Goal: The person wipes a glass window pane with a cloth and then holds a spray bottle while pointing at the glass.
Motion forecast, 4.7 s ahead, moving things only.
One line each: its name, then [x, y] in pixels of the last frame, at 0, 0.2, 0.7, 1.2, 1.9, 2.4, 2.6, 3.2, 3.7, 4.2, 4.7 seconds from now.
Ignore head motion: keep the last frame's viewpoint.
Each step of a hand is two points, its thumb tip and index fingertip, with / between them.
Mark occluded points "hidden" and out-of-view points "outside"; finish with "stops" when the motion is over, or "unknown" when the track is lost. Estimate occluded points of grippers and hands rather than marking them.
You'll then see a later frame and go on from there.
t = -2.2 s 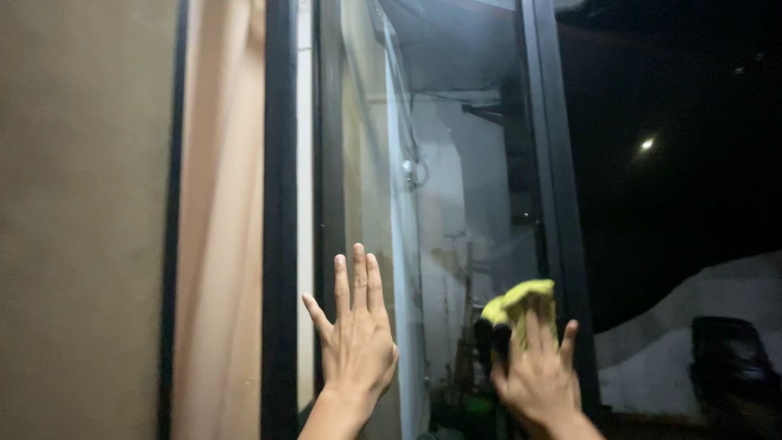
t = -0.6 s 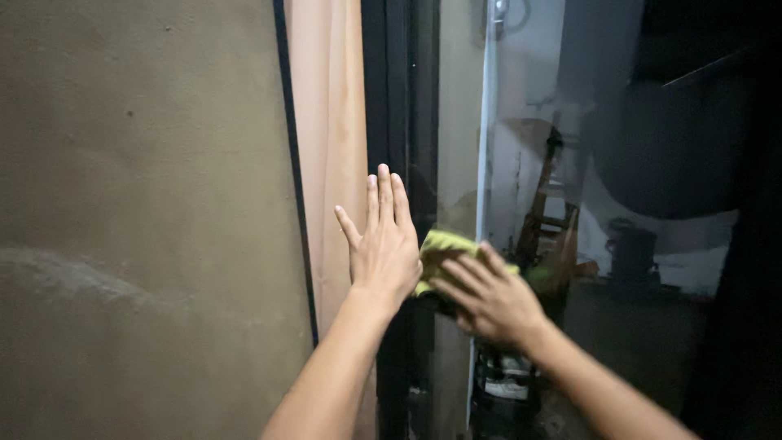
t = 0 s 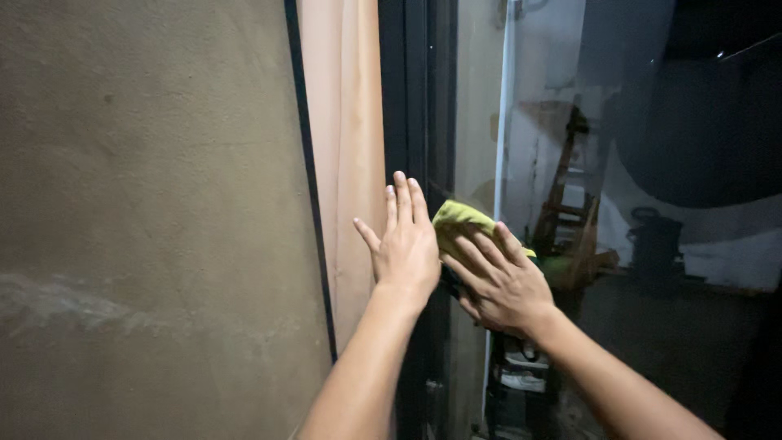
yellow cloth with black trim: [470, 238] [472, 199] [468, 284] [483, 216] [581, 148] [640, 167] [528, 161] [618, 82] [611, 141] [612, 201] [613, 213]
left hand: [420, 240]/[409, 179] [417, 250]/[408, 185] [418, 242]/[412, 186] [422, 243]/[415, 190] [434, 265]/[412, 184] [469, 229]/[453, 144] [484, 212]/[460, 123] [474, 183]/[465, 97] [470, 183]/[467, 98] [471, 194]/[470, 109] [469, 211]/[464, 128]
right hand: [460, 294]/[447, 248] [465, 264]/[449, 214] [467, 344]/[441, 298] [463, 284]/[466, 234] [539, 200]/[565, 143] [578, 210]/[622, 155] [504, 218]/[507, 161] [560, 144]/[612, 86] [557, 194]/[600, 145] [562, 242]/[604, 193] [567, 252]/[602, 209]

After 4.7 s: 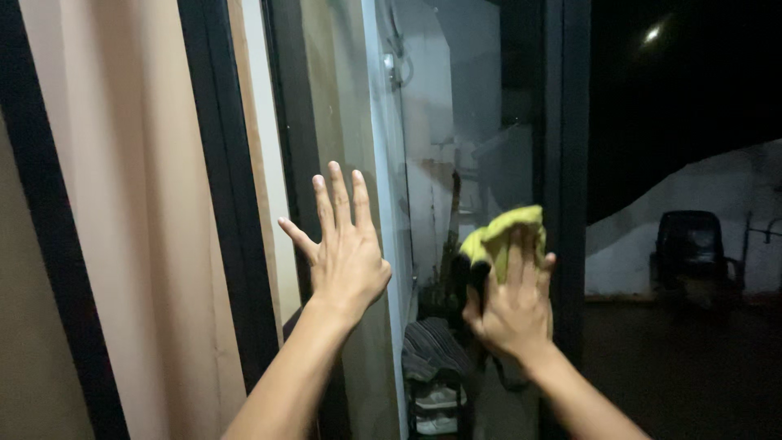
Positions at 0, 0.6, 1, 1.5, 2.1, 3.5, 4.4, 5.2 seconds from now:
yellow cloth with black trim: [503, 247] [505, 209] [496, 338] [502, 243] [509, 231] [496, 248] [444, 330] [425, 418]
left hand: [367, 262]/[350, 174] [361, 279]/[345, 192] [364, 308]/[348, 227] [365, 318]/[352, 236] [353, 332]/[341, 252] [344, 353]/[335, 273] [330, 386]/[320, 302] outside/[307, 351]
right hand: [470, 290]/[494, 243] [475, 263]/[492, 210] [476, 388]/[476, 329] [469, 289]/[488, 235] [478, 288]/[494, 230] [474, 299]/[478, 248] [452, 395]/[442, 352] outside/[406, 426]

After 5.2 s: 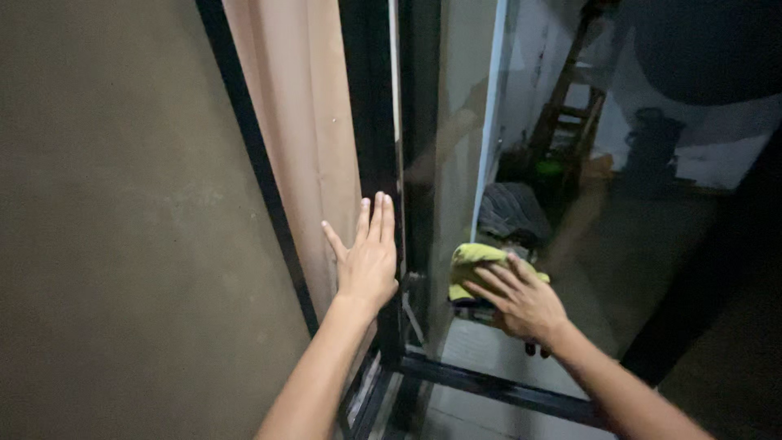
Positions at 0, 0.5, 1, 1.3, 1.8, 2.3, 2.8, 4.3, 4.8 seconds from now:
yellow cloth with black trim: [484, 271] [449, 174] [505, 326] [526, 401] outside outside outside outside outside
left hand: [381, 269]/[384, 196] [378, 270]/[386, 197] [383, 302]/[362, 211] [480, 417]/[408, 348] outside outside outside outside outside
right hand: [501, 303]/[465, 273] [449, 225]/[432, 188] [519, 360]/[493, 326] [528, 432]/[540, 377] outside outside outside outside outside

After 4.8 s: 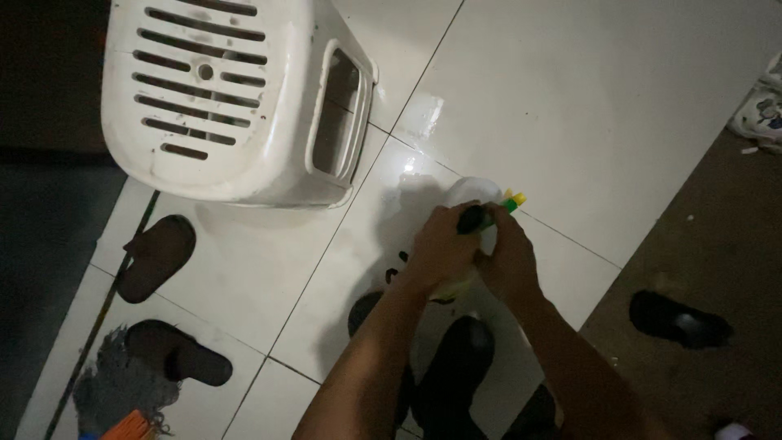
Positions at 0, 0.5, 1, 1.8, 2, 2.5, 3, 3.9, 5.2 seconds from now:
yellow cloth with black trim: [459, 254] [497, 262] hidden hidden hidden hidden hidden hidden hidden
spray bottle with green trigger head: [481, 202] [534, 213] hidden hidden hidden hidden hidden hidden hidden
left hand: [476, 239]/[478, 208] [532, 210]/[532, 198] unknown
right hand: [471, 246]/[487, 205] [509, 230]/[528, 187] unknown

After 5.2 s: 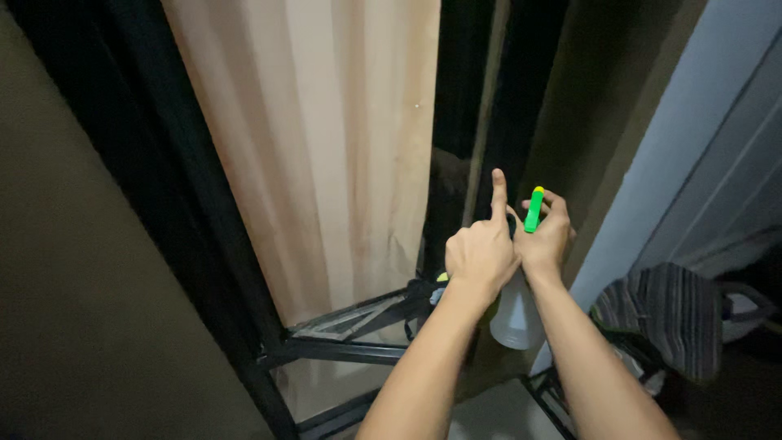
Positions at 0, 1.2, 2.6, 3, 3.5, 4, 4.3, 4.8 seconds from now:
spray bottle with green trigger head: [519, 284] outside outside outside outside outside outside outside
black-framed hinged glass window: [360, 128] outside stops
left hand: [510, 238]/[490, 168] outside/[356, 416] outside outside outside outside outside outside
right hand: [507, 210]/[544, 195] [446, 414]/[456, 389] outside outside outside outside outside outside

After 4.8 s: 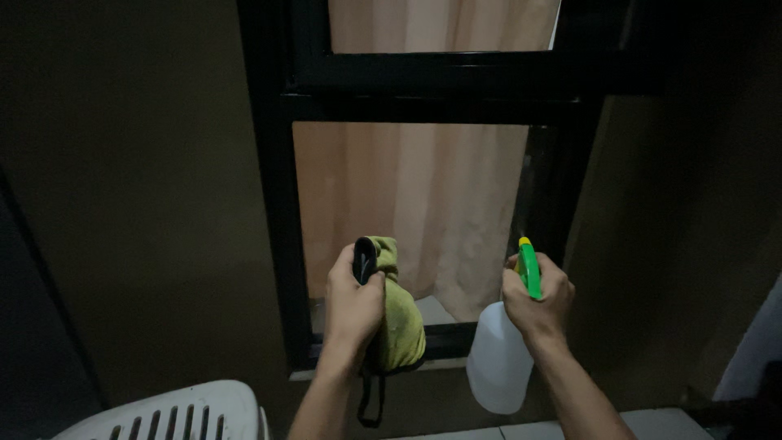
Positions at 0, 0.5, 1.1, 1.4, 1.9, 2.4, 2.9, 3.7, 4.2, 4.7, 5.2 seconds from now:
yellow cloth with black trim: [393, 306] [373, 311] [335, 324] [318, 332] [315, 360] [321, 370] [328, 367] [395, 362] [414, 364] [375, 386] [342, 399]
spray bottle with green trigger head: [505, 337] [477, 338] [427, 353] [409, 369] [408, 406] [407, 436] [410, 430] [496, 423] outside outside outside
left hand: [378, 271]/[378, 248] [357, 275]/[357, 250] [318, 293]/[315, 266] [302, 300]/[301, 275] [298, 329]/[299, 303] [304, 336]/[306, 310] [313, 335]/[316, 309] [383, 329]/[382, 304] [401, 335]/[402, 307] [364, 352]/[362, 326] [327, 367]/[324, 338]
right hand: [514, 276]/[514, 267] [480, 279]/[476, 271] [421, 299]/[414, 288] [395, 309]/[393, 308] [384, 352]/[383, 349] [386, 373]/[389, 369] [399, 364]/[403, 354] [490, 358]/[491, 352] [524, 372]/[524, 368] [486, 396]/[490, 389] [420, 410]/[421, 404]

